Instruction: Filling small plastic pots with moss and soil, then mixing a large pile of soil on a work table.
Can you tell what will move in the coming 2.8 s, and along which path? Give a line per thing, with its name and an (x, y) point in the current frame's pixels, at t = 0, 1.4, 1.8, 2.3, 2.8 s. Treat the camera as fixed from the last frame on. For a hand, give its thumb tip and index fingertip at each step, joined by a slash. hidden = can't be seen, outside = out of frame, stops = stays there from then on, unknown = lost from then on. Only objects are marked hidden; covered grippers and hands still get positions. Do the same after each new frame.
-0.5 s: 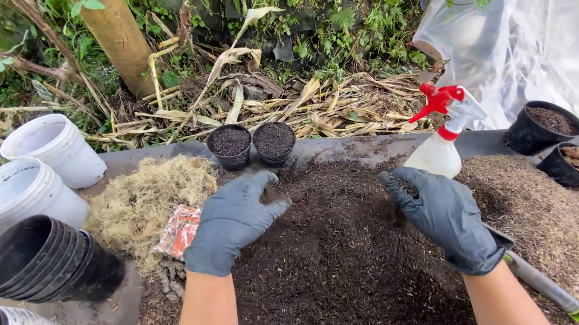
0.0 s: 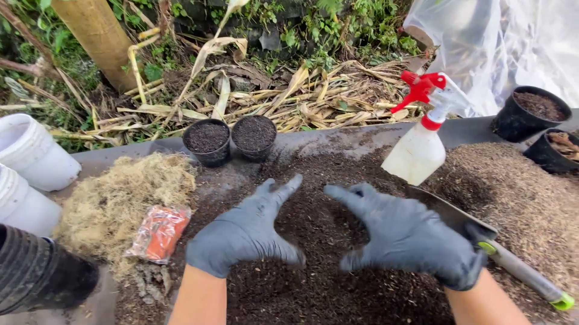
dark potting soil: (321, 239) (327, 249) (326, 242) (310, 237) (313, 250)
left hand: (303, 262)/(301, 176) (301, 213)/(290, 175) (309, 204)/(301, 187) (260, 185)/(264, 172) (283, 191)/(280, 177)
right hand: (335, 260)/(326, 186) (345, 191)/(334, 168) (333, 212)/(334, 190) (300, 170)/(297, 166) (316, 198)/(299, 178)

